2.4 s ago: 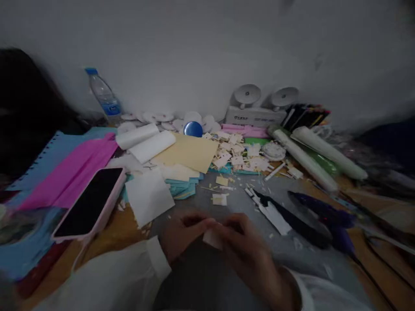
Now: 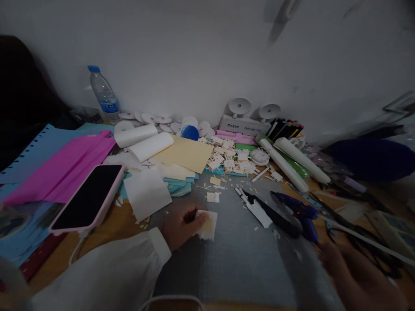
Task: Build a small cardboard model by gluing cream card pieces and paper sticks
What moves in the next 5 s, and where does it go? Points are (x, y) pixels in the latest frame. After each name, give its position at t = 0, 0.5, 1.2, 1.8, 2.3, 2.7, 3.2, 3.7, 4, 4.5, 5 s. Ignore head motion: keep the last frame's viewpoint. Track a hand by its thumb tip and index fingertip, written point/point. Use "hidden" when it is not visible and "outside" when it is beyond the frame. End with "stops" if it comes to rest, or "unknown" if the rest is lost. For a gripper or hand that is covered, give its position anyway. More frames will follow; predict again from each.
small white paper with cream card piece: (207, 225) (205, 219) (203, 215) (205, 217) (205, 218) (205, 216) (205, 217) (204, 214) (204, 213) (204, 214) (206, 223)
blue hot glue gun: (300, 210) (306, 206) (255, 206) (247, 207) (246, 209) (245, 209) (244, 212) (243, 214) (259, 213) (310, 207) (303, 206)
left hand: (210, 215)/(206, 218) (207, 210)/(205, 211) (203, 206)/(203, 208) (205, 208)/(206, 210) (206, 209)/(207, 211) (206, 208)/(206, 211) (204, 207)/(205, 214) (204, 206)/(205, 210) (203, 204)/(205, 207) (205, 204)/(201, 210) (208, 209)/(201, 220)
right hand: (319, 240)/(318, 249) (304, 213)/(304, 210) (248, 211)/(251, 206) (245, 212)/(248, 207) (244, 212)/(247, 209) (244, 212)/(246, 211) (245, 215)/(246, 215) (246, 218)/(245, 219) (251, 217)/(254, 215) (301, 211)/(312, 216) (280, 245)/(275, 248)

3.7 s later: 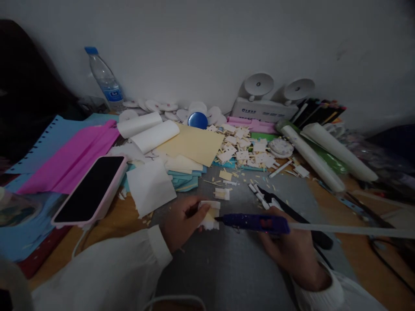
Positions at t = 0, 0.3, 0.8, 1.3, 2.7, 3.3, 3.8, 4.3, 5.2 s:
small white paper with cream card piece: (210, 215) (210, 213) (211, 216) (213, 227) (216, 233) (216, 240) (217, 233) (216, 232) (209, 231)
blue hot glue gun: (259, 224) (282, 225) (354, 218) (344, 217) stops
left hand: (211, 206)/(212, 210) (210, 204)/(212, 206) (211, 205)/(207, 210) (215, 211)/(206, 222) (218, 220)/(217, 227) (218, 224)/(218, 238) (219, 219)/(221, 225) (221, 215)/(220, 224) (218, 219)/(216, 225)
right hand: (261, 223)/(260, 224) (268, 223)/(273, 220) (335, 218)/(351, 225) (312, 271)/(301, 268) (230, 221)/(230, 225) (225, 225)/(226, 233) (234, 223)/(232, 251) (231, 227)/(213, 253) (214, 232)/(222, 249)

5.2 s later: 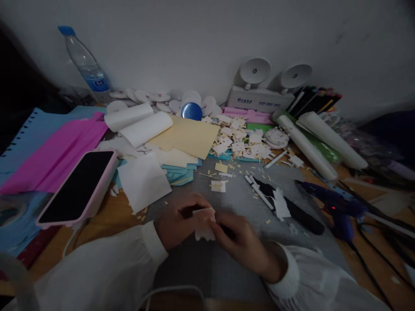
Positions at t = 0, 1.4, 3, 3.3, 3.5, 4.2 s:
small white paper with cream card piece: (204, 224) (221, 210) (213, 203) stops
blue hot glue gun: (337, 202) (337, 202) (393, 186) (282, 200) (272, 213) (262, 216)
left hand: (213, 211)/(211, 217) (216, 213)/(211, 212) (208, 209)/(204, 207) (204, 207)/(202, 204) (205, 206)/(204, 201) (207, 205)/(206, 200)
right hand: (209, 224)/(218, 240) (220, 210)/(222, 211) (338, 190)/(364, 201) (264, 201)/(273, 203) (258, 211)/(264, 204) (252, 215)/(256, 212)

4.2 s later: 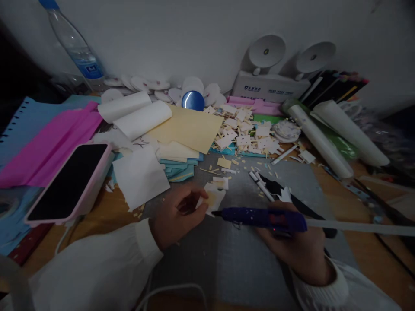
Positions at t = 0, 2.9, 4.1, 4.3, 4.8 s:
small white paper with cream card piece: (213, 200) (208, 201) (216, 216) stops
blue hot glue gun: (269, 219) (377, 215) stops
left hand: (207, 204)/(206, 199) (212, 211)/(207, 201) (219, 233)/(209, 218) (221, 230)/(209, 215) (223, 227)/(215, 216)
right hand: (256, 216)/(261, 212) (357, 287)/(348, 272) (223, 233)/(231, 244) (224, 236)/(230, 245) (226, 226)/(225, 240)

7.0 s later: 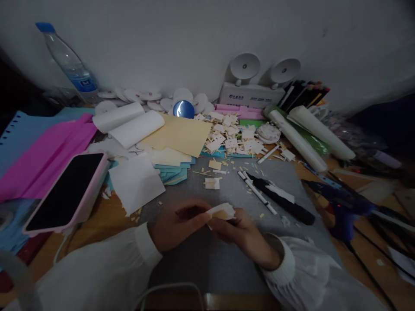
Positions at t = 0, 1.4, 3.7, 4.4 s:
small white paper with cream card piece: (220, 213) (216, 206) (212, 211) (212, 210)
blue hot glue gun: (344, 200) (344, 200) hidden (250, 204)
left hand: (215, 217)/(212, 214) (209, 221)/(214, 198) (204, 218)/(211, 214) (203, 218)/(212, 213)
right hand: (210, 219)/(218, 237) (218, 204)/(220, 226) unknown

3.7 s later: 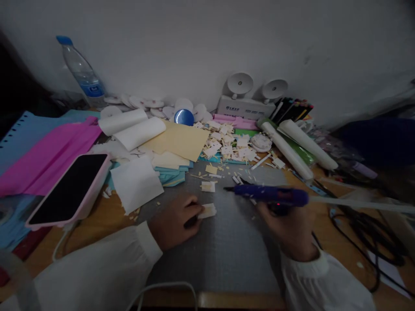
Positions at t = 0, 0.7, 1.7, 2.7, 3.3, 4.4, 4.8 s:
blue hot glue gun: hidden (244, 205) (247, 210) (241, 208) (242, 208) (295, 203) (319, 200)

